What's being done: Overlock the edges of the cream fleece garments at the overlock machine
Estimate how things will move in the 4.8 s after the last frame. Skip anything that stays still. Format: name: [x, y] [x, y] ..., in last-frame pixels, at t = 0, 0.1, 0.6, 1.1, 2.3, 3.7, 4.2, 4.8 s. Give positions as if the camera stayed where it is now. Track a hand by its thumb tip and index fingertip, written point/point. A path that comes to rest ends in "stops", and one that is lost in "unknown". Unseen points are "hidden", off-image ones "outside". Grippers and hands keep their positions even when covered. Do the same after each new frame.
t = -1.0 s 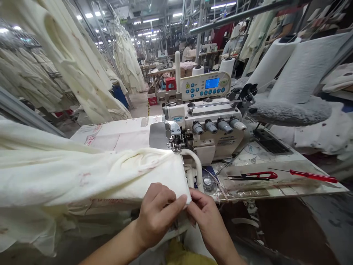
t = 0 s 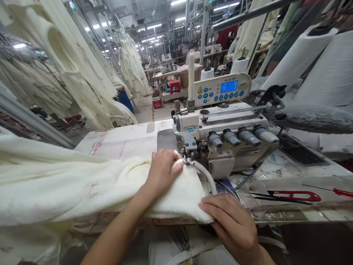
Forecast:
cream fleece garment: [94, 184] [95, 183] [103, 180] [93, 176] [25, 217] [74, 199] [86, 202] [86, 202]
left hand: [180, 161]/[178, 165] [179, 159]/[176, 163] [177, 154]/[174, 154] [174, 145]/[173, 147] [200, 212]/[198, 201] [145, 180]/[142, 164] [151, 182]/[151, 173] [153, 183]/[153, 175]
right hand: [214, 210]/[201, 208] [212, 206]/[200, 205] [205, 197]/[196, 190] [202, 179]/[193, 176] [197, 185]/[193, 194] [266, 130]/[263, 139] [265, 123]/[262, 129] [286, 133]/[284, 139]

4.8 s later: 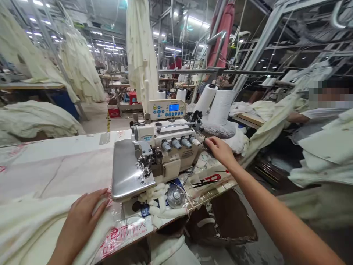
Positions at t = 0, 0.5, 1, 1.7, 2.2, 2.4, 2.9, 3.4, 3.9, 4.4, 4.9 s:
black metal tweezers: [205, 183] [206, 184] [181, 210] [165, 181] [157, 173] [171, 168] [226, 190] [210, 179] hidden hidden hidden
red thread snips: [212, 178] [212, 178] [212, 178] [212, 178] [212, 178] [212, 178] [205, 179] [197, 181] [183, 184] [167, 194] [169, 192]
left hand: [108, 200]/[108, 192] [106, 207]/[108, 194] [163, 223]/[169, 219] [134, 192]/[138, 183] [133, 191]/[139, 186] [131, 173]/[137, 171] [150, 171]/[149, 170] [141, 197]/[143, 196] [155, 202]/[152, 195] [147, 199]/[157, 191] [133, 184]/[154, 189]
right hand: [205, 140]/[205, 143] [208, 185]/[208, 181] [174, 215]/[173, 217] [150, 176]/[149, 176] [147, 171]/[146, 173] [156, 166]/[162, 169] [209, 176]/[207, 174] [210, 180]/[212, 179] [178, 190]/[178, 182] [166, 194]/[171, 188] [169, 195]/[175, 188]

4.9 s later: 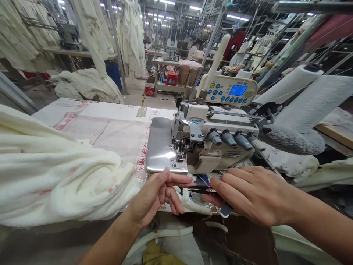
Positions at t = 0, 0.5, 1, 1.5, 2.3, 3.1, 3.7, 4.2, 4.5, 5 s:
black metal tweezers: hidden hidden [246, 194] [241, 188] [214, 170] [218, 177] [199, 176] [193, 177] stops
red thread snips: [210, 192] [203, 192] hidden hidden [245, 199] stops
left hand: [171, 166]/[191, 180] [172, 163]/[192, 179] [173, 149]/[181, 162] [182, 141]/[182, 164] [183, 140]/[181, 163] [182, 149]/[176, 159] [176, 140]/[172, 136] [174, 142]/[173, 137] stops
right hand: [211, 196]/[217, 190] [203, 195]/[209, 190] [249, 189]/[256, 194] [279, 172]/[227, 175] [197, 168]/[205, 167] [198, 167]/[207, 169] [187, 163]/[189, 164] [184, 161]/[185, 164] stops

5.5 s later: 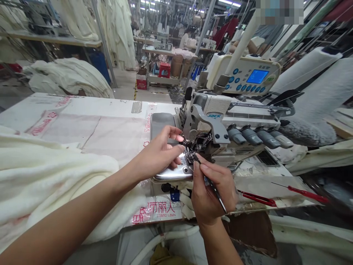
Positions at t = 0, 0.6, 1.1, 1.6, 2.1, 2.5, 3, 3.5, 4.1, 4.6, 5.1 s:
black metal tweezers: [211, 185] [209, 185] [208, 180] [212, 185] [231, 190] [245, 181] [226, 174] [237, 179] [306, 166] [269, 161] [244, 157]
left hand: [185, 146]/[182, 136] [185, 146]/[182, 138] [184, 146]/[182, 138] [183, 145]/[181, 138] [188, 158]/[192, 153] [188, 152]/[181, 148] [181, 153]/[183, 157] [186, 157]/[191, 149] [132, 141]/[129, 139] [112, 168]/[114, 159] [142, 201]/[141, 203]
right hand: [194, 165]/[199, 169] [194, 169]/[197, 170] [195, 168]/[193, 166] [197, 169]/[193, 168] [204, 173]/[211, 177] [216, 164]/[226, 165] [205, 164]/[208, 163] [209, 166]/[215, 169] [277, 160]/[278, 158] unknown

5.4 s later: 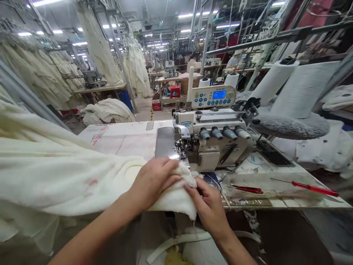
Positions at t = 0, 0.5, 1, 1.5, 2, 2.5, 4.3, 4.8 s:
cream fleece garment: [83, 169] [111, 156] [126, 153] [129, 154] [125, 152] [120, 152] [154, 168] [73, 132]
left hand: [178, 176]/[177, 175] [181, 160]/[176, 158] [176, 156]/[175, 160] [177, 154]/[175, 159] [176, 151]/[172, 150] [172, 144]/[170, 144] [207, 186]/[211, 173] unknown
right hand: [184, 187]/[179, 189] [188, 176]/[183, 161] [190, 171]/[187, 160] [190, 168]/[190, 158] [194, 184]/[185, 178] [194, 173]/[190, 169] [213, 182]/[201, 182] [196, 186]/[200, 178]

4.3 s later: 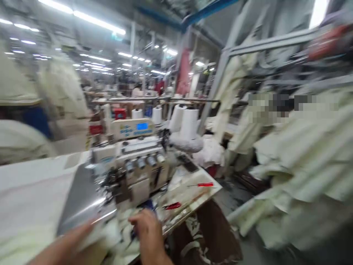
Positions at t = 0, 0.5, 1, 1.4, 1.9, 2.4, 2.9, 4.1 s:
right hand: [138, 215]/[131, 218] [132, 223]/[136, 211] unknown

